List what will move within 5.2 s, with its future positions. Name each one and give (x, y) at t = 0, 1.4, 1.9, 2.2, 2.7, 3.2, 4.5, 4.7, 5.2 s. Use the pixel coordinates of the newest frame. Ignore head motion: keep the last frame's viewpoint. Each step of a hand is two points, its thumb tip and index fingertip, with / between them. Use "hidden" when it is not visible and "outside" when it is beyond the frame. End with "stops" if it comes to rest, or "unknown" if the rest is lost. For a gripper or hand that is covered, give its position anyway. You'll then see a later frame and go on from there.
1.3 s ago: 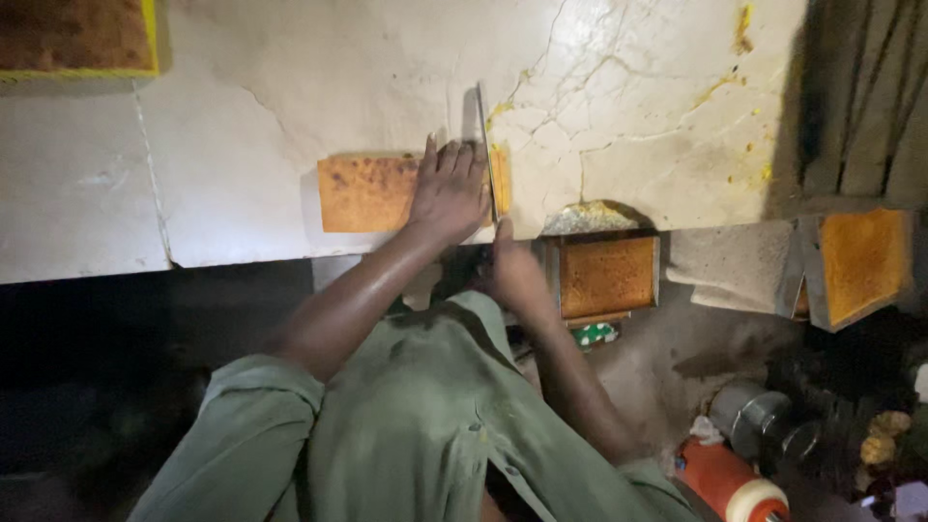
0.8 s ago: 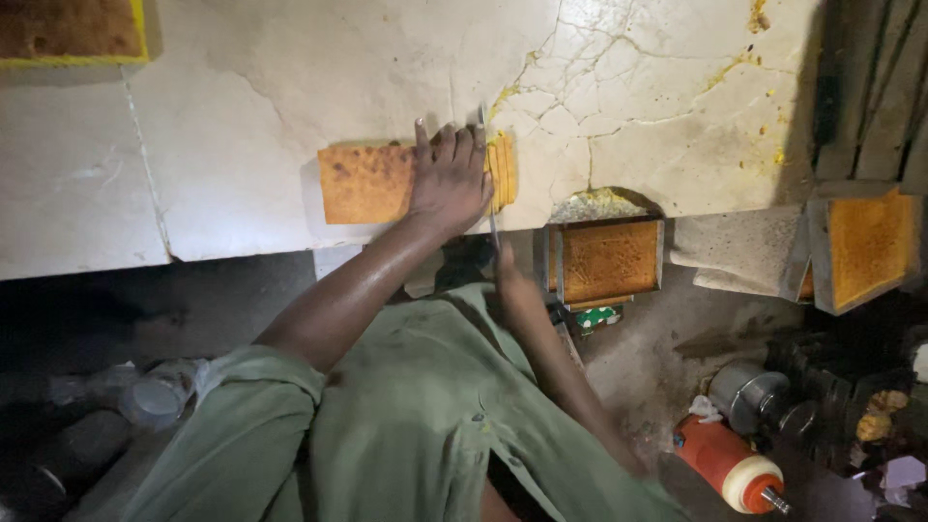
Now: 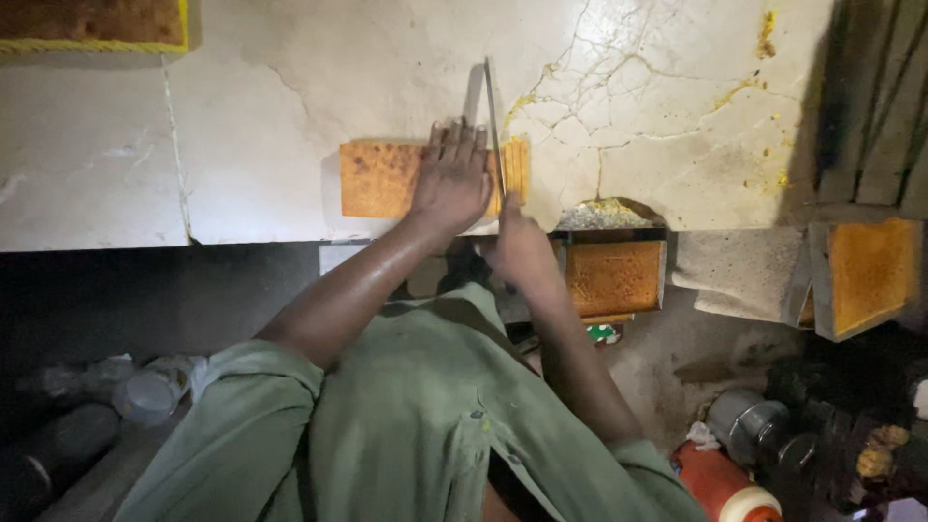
long bread knife with black handle: (499, 160) (486, 171) (480, 145) (488, 222) (485, 228) (466, 165) (471, 230) (461, 205) (468, 234)
left hand: (491, 174)/(481, 125) (479, 173)/(467, 125) (473, 174)/(464, 120) (475, 180)/(462, 128) (468, 178)/(457, 127) (461, 178)/(449, 128) (450, 178)/(438, 126) (452, 175)/(438, 128) (446, 177)/(432, 129)
right hand: (480, 241)/(512, 194) (470, 259)/(501, 213) (463, 237)/(488, 190) (475, 326)/(494, 274) (471, 325)/(497, 272) (451, 259)/(476, 210) (460, 312)/(487, 260) (448, 290)/(476, 248) (452, 286)/(474, 282)

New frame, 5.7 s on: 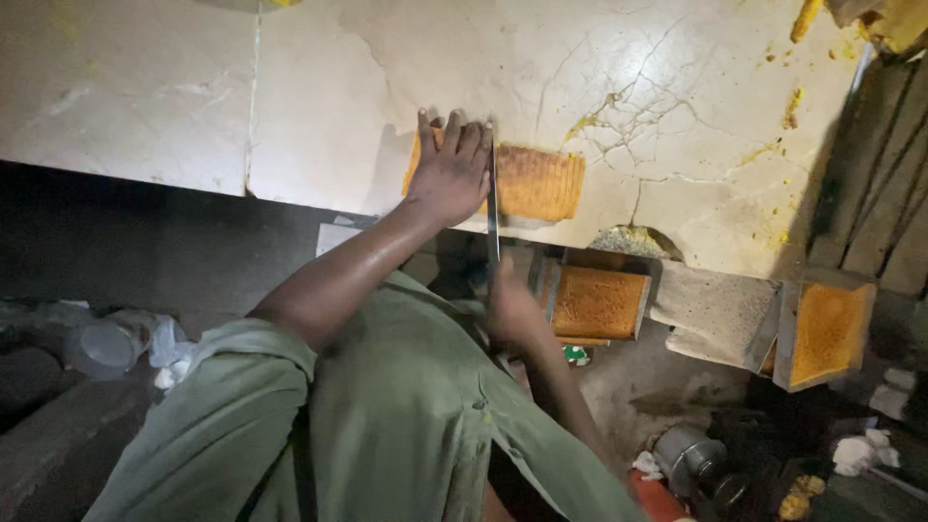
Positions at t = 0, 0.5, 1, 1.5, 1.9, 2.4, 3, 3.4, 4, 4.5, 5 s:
long bread knife with black handle: (493, 225) (488, 150) (481, 180) (485, 241) (475, 147) (476, 158) (470, 159) (464, 230) (464, 244) (456, 192) (454, 132)
left hand: (485, 178)/(483, 126) (478, 166)/(476, 114) (477, 170)/(476, 119) (480, 176)/(479, 125) (467, 169)/(465, 121) (463, 170)/(463, 119) (462, 165)/(462, 118) (460, 178)/(458, 127) (454, 173)/(453, 127) (447, 167)/(447, 115) (443, 166)/(445, 110)
right hand: (469, 305)/(497, 253) (449, 214)/(480, 175) (458, 261)/(492, 212) (465, 285)/(484, 288) (448, 227)/(474, 180) (445, 230)/(474, 188) (444, 239)/(473, 201) (430, 313)/(458, 264) (422, 322)/(458, 283) (425, 278)/(472, 221) (430, 214)/(454, 170)

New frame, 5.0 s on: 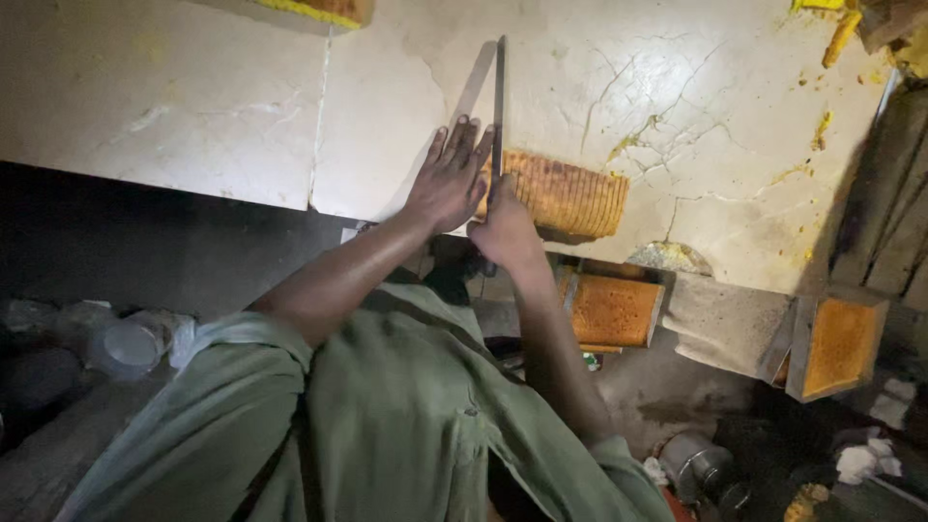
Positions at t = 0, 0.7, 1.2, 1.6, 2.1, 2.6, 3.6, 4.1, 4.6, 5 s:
rectangular slab of cake: (545, 193) (545, 193) (545, 193) (545, 193) (545, 193) (545, 193) (480, 169) (221, 23) (200, 33) (200, 33)
long bread knife with black handle: (497, 148) (491, 144) (484, 178) (477, 185) (467, 236) (560, 190) (558, 94) (357, 17) (481, 121) outside
left hand: (484, 180)/(489, 127) (483, 176)/(484, 129) (480, 174)/(483, 126) (468, 178)/(465, 133) (465, 183)/(470, 139) (452, 195)/(457, 150) (431, 222)/(404, 165) (211, 62)/outside (376, 103)/(368, 23) (479, 110)/(460, 52)
right hand: (471, 226)/(495, 184) (462, 225)/(488, 185) (454, 253)/(490, 210) (449, 252)/(476, 229) (426, 312)/(467, 261) (505, 266)/(539, 238) (555, 168)/(553, 152) (393, 110)/(391, 86) (525, 187)/(518, 157) (689, 57)/(685, 56)

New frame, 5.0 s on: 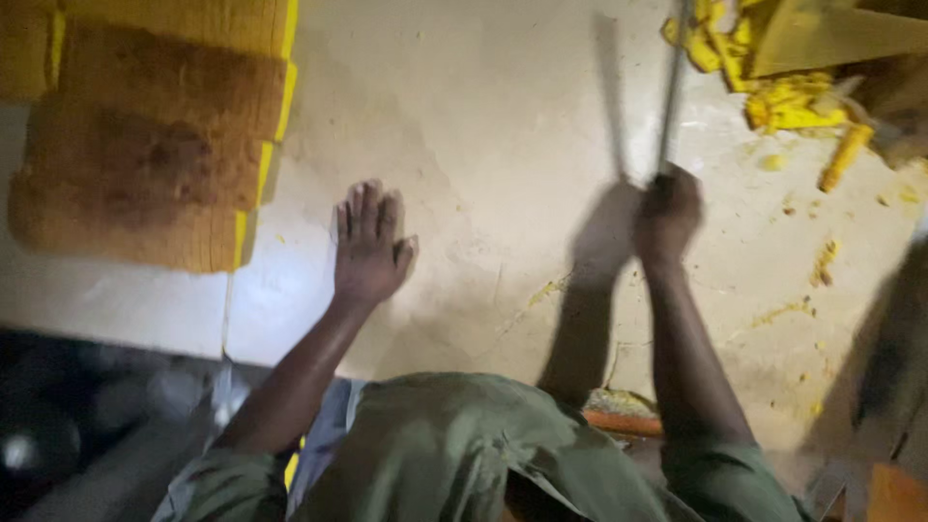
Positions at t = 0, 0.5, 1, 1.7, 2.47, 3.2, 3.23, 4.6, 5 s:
long bread knife with black handle: (668, 116) outside (697, 113) (782, 354) (798, 362) stops
rectangular metal baking tray: (626, 422) (626, 422) (626, 422) (626, 422) (615, 391) (667, 448) (672, 456) (487, 257) (498, 259)
sheet cake lined with newspaper: (626, 422) (626, 422) (626, 422) (626, 422) (616, 391) (676, 443) (683, 449) (491, 256) (499, 259)
left hand: (413, 241)/(389, 190) (383, 254)/(351, 208) (387, 223)/(362, 179) (581, 337)/(606, 294) (630, 310)/(648, 254) (601, 299)/(627, 253) (604, 303)/(633, 260) (508, 360)/(503, 347) (530, 356)/(518, 347)
right hand: (649, 178)/(648, 174) (525, 16)/(525, 20) (668, 153)/(666, 147) (740, 363)/(788, 369) (584, 388)/(586, 385) (678, 474)/(665, 471) (681, 483)/(667, 484) (807, 358)/(826, 345) (844, 318)/(838, 313)

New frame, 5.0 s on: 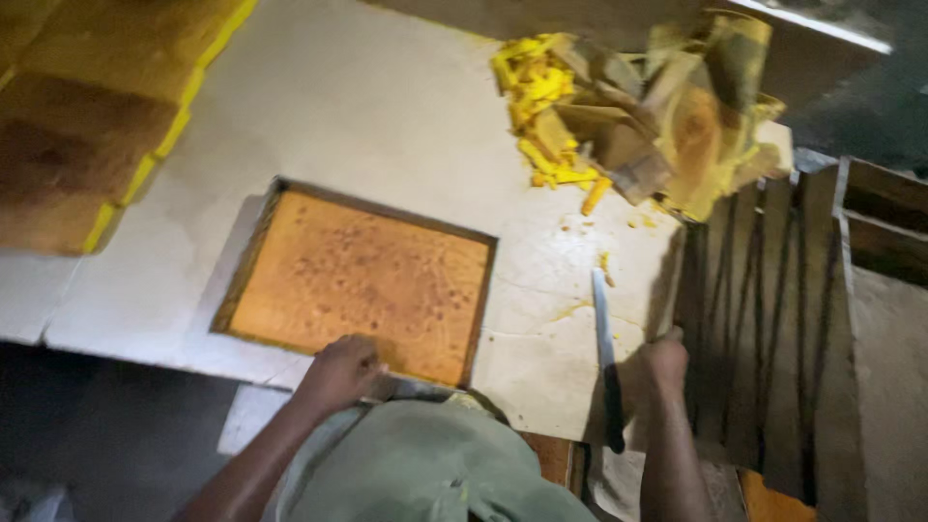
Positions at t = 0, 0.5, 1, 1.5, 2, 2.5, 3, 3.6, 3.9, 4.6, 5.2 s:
rectangular metal baking tray: (358, 287) (367, 278) (362, 274) (358, 270) (357, 277) (355, 287) (388, 273) (384, 280) (382, 279) (338, 281) (351, 288)
sheet cake lined with newspaper: (360, 287) (370, 283) (370, 279) (366, 275) (362, 287) (362, 304) (394, 278) (388, 278) (391, 279) (347, 284) (363, 293)
pointed knife with black handle: hidden (489, 302) (424, 203) (627, 235) (545, 366) (536, 450) (522, 370) (526, 413) (585, 422) (280, 348) (364, 421)
left hand: (379, 370)/(369, 362) (311, 225)/(291, 196) (312, 210)/(300, 193) (308, 212)/(296, 193) (304, 253)/(301, 223) (289, 256)/(286, 233) (279, 269)/(270, 246) (268, 247)/(259, 239) (275, 259)/(267, 246) (296, 209)/(306, 206) (299, 225)/(304, 213)
right hand: (653, 333)/(653, 334) (490, 308)/(493, 301) (382, 206)/(338, 191) (538, 252)/(521, 251) (535, 373)/(542, 330) (518, 422)/(513, 384) (434, 356)/(404, 324) (412, 412)/(415, 405) (501, 401)/(493, 387) (271, 281)/(275, 240) (350, 405)/(363, 372)

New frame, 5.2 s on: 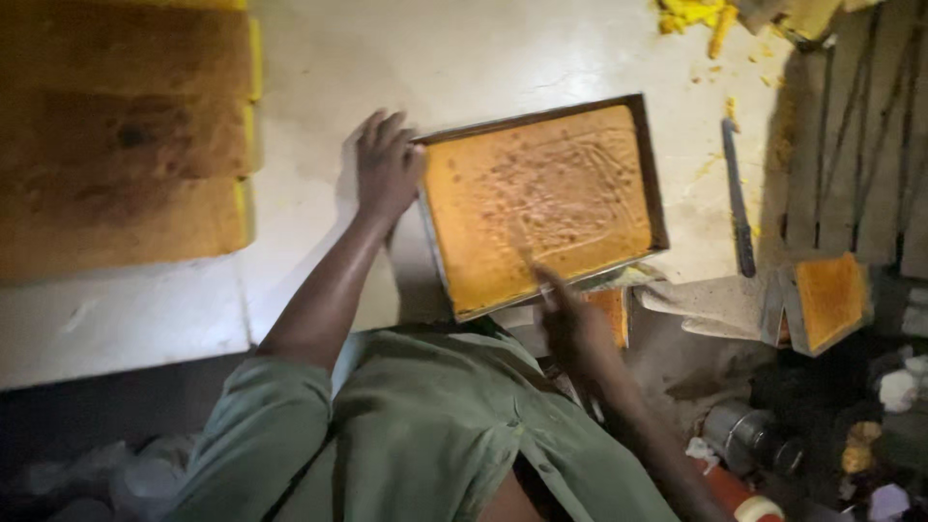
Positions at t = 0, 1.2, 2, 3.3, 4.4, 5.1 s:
rectangular metal baking tray: (539, 206) (518, 202) (485, 181) (873, 172) hidden hidden
sheet cake lined with newspaper: (538, 206) hidden hidden (503, 184) stops
left hand: (420, 144)/(416, 126) (335, 239)/(317, 212) (360, 176)/(353, 161) (655, 143)/(642, 75) (494, 210)/(488, 186) (379, 110)/(373, 110)
right hand: (550, 309)/(541, 278) (641, 200)/(648, 180) (609, 189)/(609, 169) outside (857, 173)/(875, 166) (590, 165)/(606, 177)

